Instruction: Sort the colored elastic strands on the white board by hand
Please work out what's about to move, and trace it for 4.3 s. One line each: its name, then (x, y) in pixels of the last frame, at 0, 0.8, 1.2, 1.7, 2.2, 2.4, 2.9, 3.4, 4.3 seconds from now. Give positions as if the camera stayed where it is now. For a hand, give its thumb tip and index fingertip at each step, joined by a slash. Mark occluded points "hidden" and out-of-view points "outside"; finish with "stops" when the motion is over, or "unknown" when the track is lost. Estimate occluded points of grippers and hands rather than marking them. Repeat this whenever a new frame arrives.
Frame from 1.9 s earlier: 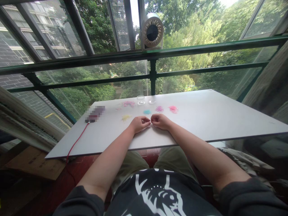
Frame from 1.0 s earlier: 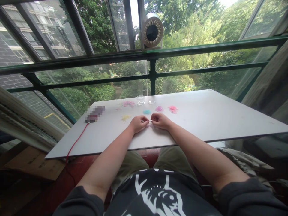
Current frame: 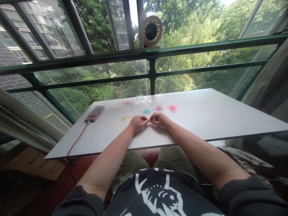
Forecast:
purple elastic strand: hidden hidden hidden hidden hidden hidden (151, 121) (161, 111) hidden
right hand: (151, 122)/(150, 122) (153, 121)/(152, 121) (153, 121)/(152, 121) (152, 121)/(151, 122) (153, 121)/(151, 122) (152, 121)/(151, 122) (152, 121)/(151, 122) (162, 112)/(161, 113) (156, 121)/(153, 121)

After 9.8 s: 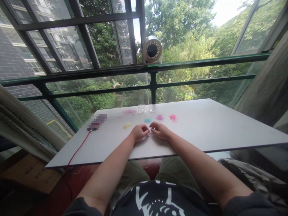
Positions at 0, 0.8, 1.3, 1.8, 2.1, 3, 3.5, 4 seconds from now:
purple elastic strand: hidden hidden hidden hidden hidden hidden (153, 130) (164, 121)
right hand: (152, 131)/(151, 129) (152, 131)/(152, 131) (154, 127)/(154, 128) (154, 128)/(153, 128) (153, 129)/(153, 129) (154, 130)/(154, 131) (154, 130)/(154, 130) (165, 122)/(164, 122)

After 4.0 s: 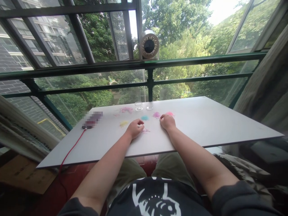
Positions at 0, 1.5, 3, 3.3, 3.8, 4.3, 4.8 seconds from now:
right hand: (162, 119)/(160, 120) (164, 119)/(159, 117) (151, 129)/(150, 130) (151, 128)/(151, 129) (150, 128)/(149, 129) stops

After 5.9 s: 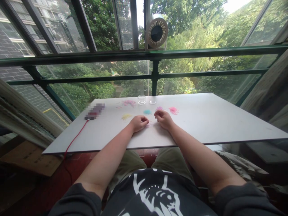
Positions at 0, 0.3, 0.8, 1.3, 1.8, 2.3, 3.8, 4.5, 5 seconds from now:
right hand: (155, 117)/(154, 117) (152, 122)/(150, 119) (151, 121)/(150, 121) (152, 120)/(151, 121) (152, 120)/(152, 121) (151, 122)/(151, 123) (153, 121)/(153, 122) stops

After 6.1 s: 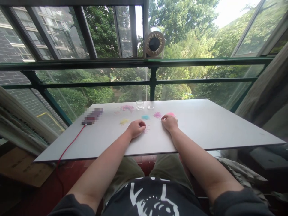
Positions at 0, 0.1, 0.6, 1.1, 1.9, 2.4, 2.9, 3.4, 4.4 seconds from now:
right hand: (163, 119)/(162, 120) (162, 120)/(161, 120) (160, 118)/(159, 118) (160, 117)/(159, 118) (161, 119)/(158, 118) (150, 128)/(149, 128) (151, 126)/(150, 126) (149, 126)/(148, 127) (150, 128)/(150, 128)

